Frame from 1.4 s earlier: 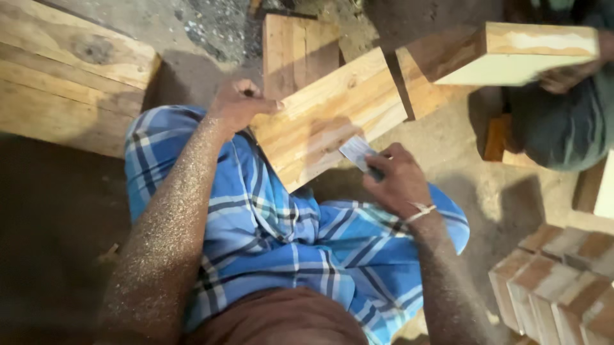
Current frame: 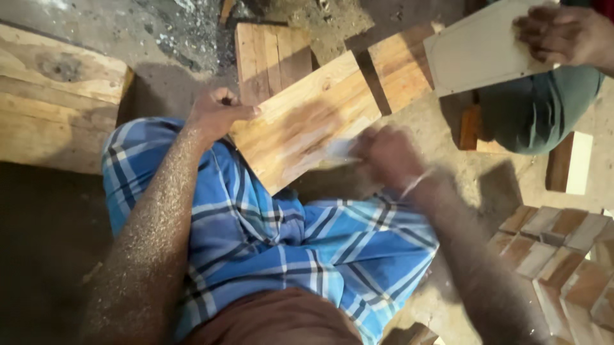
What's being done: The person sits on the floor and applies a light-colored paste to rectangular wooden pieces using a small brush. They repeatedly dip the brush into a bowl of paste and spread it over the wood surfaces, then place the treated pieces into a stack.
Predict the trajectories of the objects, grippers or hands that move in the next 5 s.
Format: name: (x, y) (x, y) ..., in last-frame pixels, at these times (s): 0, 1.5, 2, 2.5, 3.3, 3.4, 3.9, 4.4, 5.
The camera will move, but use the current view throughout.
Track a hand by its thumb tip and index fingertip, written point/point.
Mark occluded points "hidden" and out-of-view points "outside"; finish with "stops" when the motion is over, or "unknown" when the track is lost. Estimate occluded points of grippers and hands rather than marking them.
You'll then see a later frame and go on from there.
rectangular wooden box: (305, 123) (305, 117) (307, 108) (314, 102) (315, 101) (315, 99) (311, 109) (315, 109) (313, 97)
black-handled putty knife: (345, 149) (380, 157) (335, 162) (316, 152) (285, 179) (295, 177) outside outside (288, 172)
left hand: (256, 113)/(243, 109) (275, 139)/(253, 116) (262, 111)/(256, 98) (259, 103)/(251, 109) (262, 104)/(246, 102) (264, 105)/(248, 104) (270, 102)/(249, 91) (271, 112)/(249, 111) (262, 105)/(245, 103)
right hand: (365, 160)/(353, 152) (373, 165)/(376, 152) (332, 163)/(339, 151) (315, 178)/(322, 149) (279, 195)/(292, 184) (293, 196)/(301, 181) outside outside (295, 201)/(295, 177)

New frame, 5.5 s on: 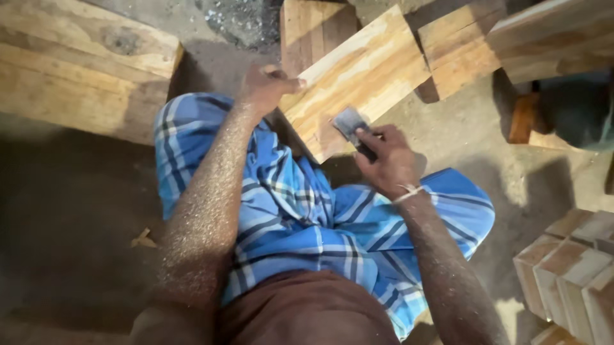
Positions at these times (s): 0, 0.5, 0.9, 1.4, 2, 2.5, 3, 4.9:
rectangular wooden box: (355, 84) (357, 81) (355, 84) (355, 83) (356, 83) (358, 82) (354, 83) (334, 102)
black-handled putty knife: (355, 130) (319, 155) (391, 132) (372, 138) (348, 146) (331, 133) (361, 148) (375, 117)
left hand: (303, 86)/(286, 88) (302, 85)/(287, 86) (305, 85)/(289, 88) (305, 85)/(287, 85) (307, 82)/(292, 79) (303, 75)/(292, 76) (305, 80)/(295, 81) (309, 113)/(303, 105)
right hand: (359, 158)/(361, 138) (303, 172)/(320, 166) (389, 153)/(393, 133) (377, 156)/(377, 136) (344, 171)/(351, 149) (334, 148)/(342, 135) (374, 167)/(374, 159) (374, 122)/(373, 117)

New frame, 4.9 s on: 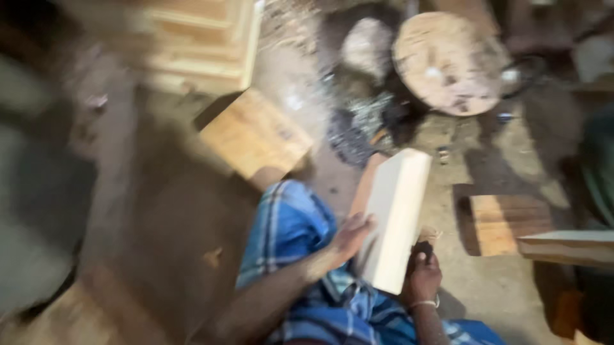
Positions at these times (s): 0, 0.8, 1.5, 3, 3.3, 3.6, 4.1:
rectangular wooden box: (395, 218) (390, 230) (399, 219) (399, 214) stops
black-handled putty knife: (423, 246) (447, 96) (435, 191) (417, 276) (412, 306) (429, 272) (429, 303)
left hand: (375, 218)/(370, 213) (363, 189)/(364, 190) (401, 208)/(391, 184) (393, 203)/(388, 186) (395, 201)/(391, 185) (395, 201)/(392, 185) (417, 227)/(407, 181)
right hand: (422, 249)/(422, 246) (453, 104)/(451, 102) (429, 206)/(435, 186) (426, 313)/(417, 288) (414, 342)/(414, 320) (428, 301)/(426, 284) (436, 341)/(436, 317)

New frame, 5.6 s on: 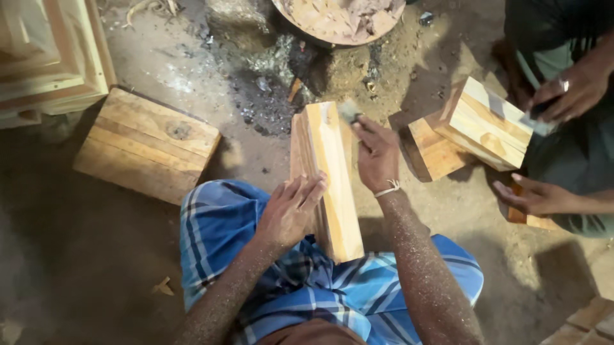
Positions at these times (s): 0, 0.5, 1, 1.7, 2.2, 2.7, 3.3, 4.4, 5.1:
rectangular wooden box: (331, 182) (329, 180) (330, 177) (330, 174) (336, 161) (353, 189) (366, 185) (318, 191) (366, 193)
black-handled putty knife: (352, 115) (359, 178) (381, 227) (404, 255) (391, 41) (345, 22) (402, 168) (423, 261) (439, 208)
left hand: (309, 218)/(321, 181) (308, 218)/(321, 180) (304, 205)/(320, 177) (325, 131)/(285, 95) (353, 150)/(320, 100) (379, 242)/(376, 243) (369, 265)/(350, 176) (331, 190)/(270, 127) (366, 232)/(404, 213)
right hand: (359, 142)/(352, 124) (384, 211)/(364, 189) (387, 250)/(379, 238) (408, 284)/(411, 265) (405, 69)/(405, 49) (355, 35)/(355, 36) (402, 189)/(405, 162) (425, 292)/(430, 271) (438, 230)/(444, 199)

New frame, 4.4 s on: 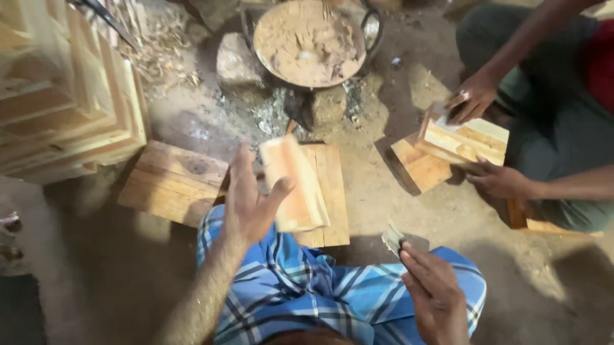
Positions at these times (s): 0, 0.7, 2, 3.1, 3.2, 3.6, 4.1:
rectangular wooden box: (294, 184) (332, 183) (333, 184) (305, 156) (307, 149) (326, 191) (328, 193)
black-handled putty knife: (396, 243) (404, 197) (402, 201) (417, 220) (413, 219) (369, 182) (343, 126)
left hand: (301, 179)/(255, 141) (339, 218)/(362, 194) (342, 241)/(321, 183) (327, 210)/(279, 166) (325, 190)/(296, 152) (343, 181)/(305, 154) (324, 167)/(306, 157)
right hand: (402, 272)/(402, 251) (406, 216)/(408, 190) (419, 229)/(402, 210) (432, 249)/(426, 226) (420, 247)/(422, 218) (372, 191)/(370, 173) (347, 150)/(343, 135)

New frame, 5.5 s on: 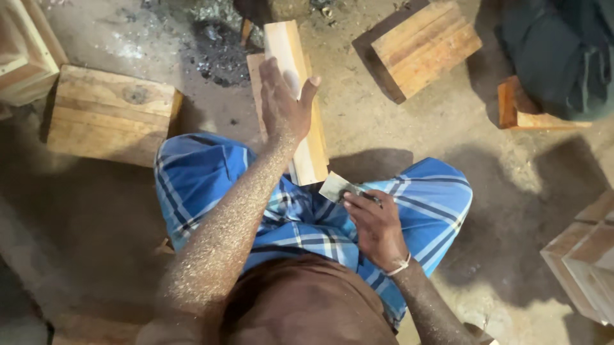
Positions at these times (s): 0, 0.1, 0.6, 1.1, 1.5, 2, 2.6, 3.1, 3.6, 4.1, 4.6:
rectangular wooden box: (297, 103) (296, 103) (265, 113) (309, 78) (293, 101) (296, 108) (293, 103) (292, 99) (294, 104) (292, 104) (283, 98)
black-handled putty knife: (341, 190) (345, 178) (311, 190) (405, 154) (367, 123) (308, 28) (339, 141) (325, 128) (326, 183) (351, 174) (377, 180)
left hand: (316, 79)/(270, 59) (322, 86)/(271, 60) (262, 107)/(230, 76) (304, 98)/(295, 44) (310, 134)/(321, 128) (275, 152)/(284, 118) (273, 152)/(283, 116) (275, 154)/(280, 114) (274, 150)/(281, 113) (272, 146)/(283, 112) (309, 113)/(317, 106)
right hand: (355, 221)/(347, 206) (355, 206)/(353, 189) (315, 213)/(317, 192) (402, 175)/(406, 152) (372, 139)/(370, 119) (317, 53)/(304, 33) (360, 168)/(343, 150) (345, 163)/(337, 146) (333, 220)/(332, 199) (380, 204)/(355, 179) (374, 194)/(379, 167)

